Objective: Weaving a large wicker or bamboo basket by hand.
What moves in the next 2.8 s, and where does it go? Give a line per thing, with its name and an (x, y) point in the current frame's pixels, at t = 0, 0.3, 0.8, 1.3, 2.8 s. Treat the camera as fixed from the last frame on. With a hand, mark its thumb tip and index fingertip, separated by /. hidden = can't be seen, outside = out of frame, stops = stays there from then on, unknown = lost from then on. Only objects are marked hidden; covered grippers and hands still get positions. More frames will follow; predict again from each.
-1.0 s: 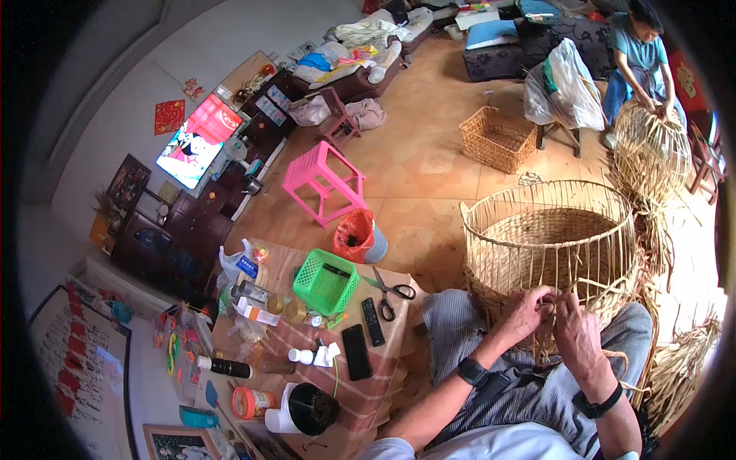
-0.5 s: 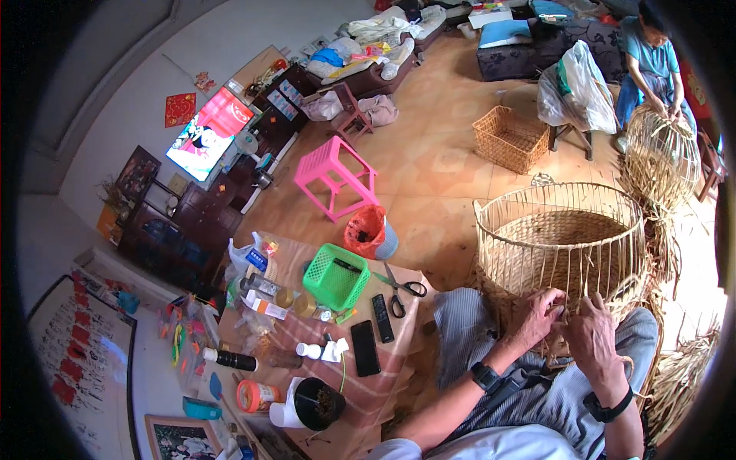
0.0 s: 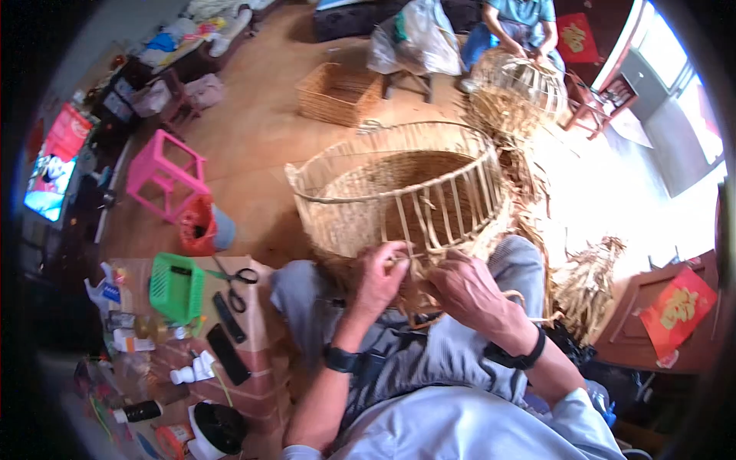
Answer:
large oval woven basket: (400, 213) (408, 210) (411, 208) (413, 205) (416, 197)
dried reed weaving strand: (501, 294) (496, 296) (494, 296) (472, 295) (487, 294)
left hand: (406, 260)/(406, 247) (399, 269)/(407, 245) (392, 271)/(404, 245) (390, 270)/(400, 247) (391, 257)/(408, 244)
right hand: (433, 292)/(436, 287) (422, 297)/(424, 289) (423, 315)/(419, 304) (448, 324)/(447, 313) (410, 277)/(425, 261)

